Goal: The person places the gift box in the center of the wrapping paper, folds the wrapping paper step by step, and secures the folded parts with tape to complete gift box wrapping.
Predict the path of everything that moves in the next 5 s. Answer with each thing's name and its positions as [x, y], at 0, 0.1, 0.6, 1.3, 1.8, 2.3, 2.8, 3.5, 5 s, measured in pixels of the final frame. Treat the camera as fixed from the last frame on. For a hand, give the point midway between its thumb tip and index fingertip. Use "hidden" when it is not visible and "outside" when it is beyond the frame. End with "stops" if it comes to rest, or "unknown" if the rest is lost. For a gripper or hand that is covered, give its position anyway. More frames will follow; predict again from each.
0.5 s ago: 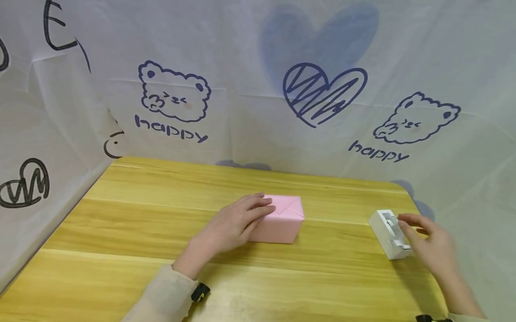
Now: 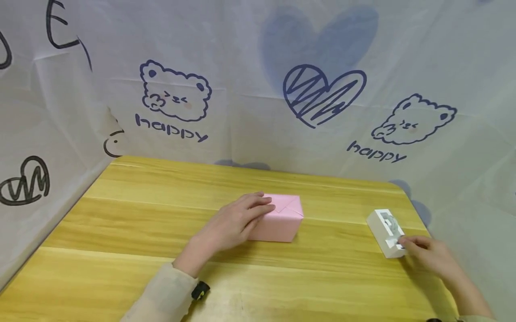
small piece of clear tape: hidden hidden [400, 240] [406, 248] [407, 253] [404, 258] [401, 257] [364, 237] [281, 219]
right hand: [392, 235] [392, 235] [393, 236] [397, 241] [403, 246] [390, 254] [390, 254] [353, 236] [280, 217]

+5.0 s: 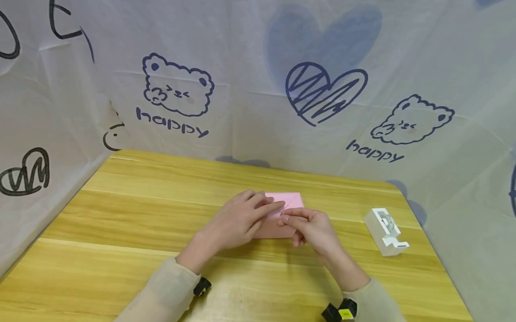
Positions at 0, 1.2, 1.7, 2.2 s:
right hand: [279, 213] [289, 226] [287, 205] unknown

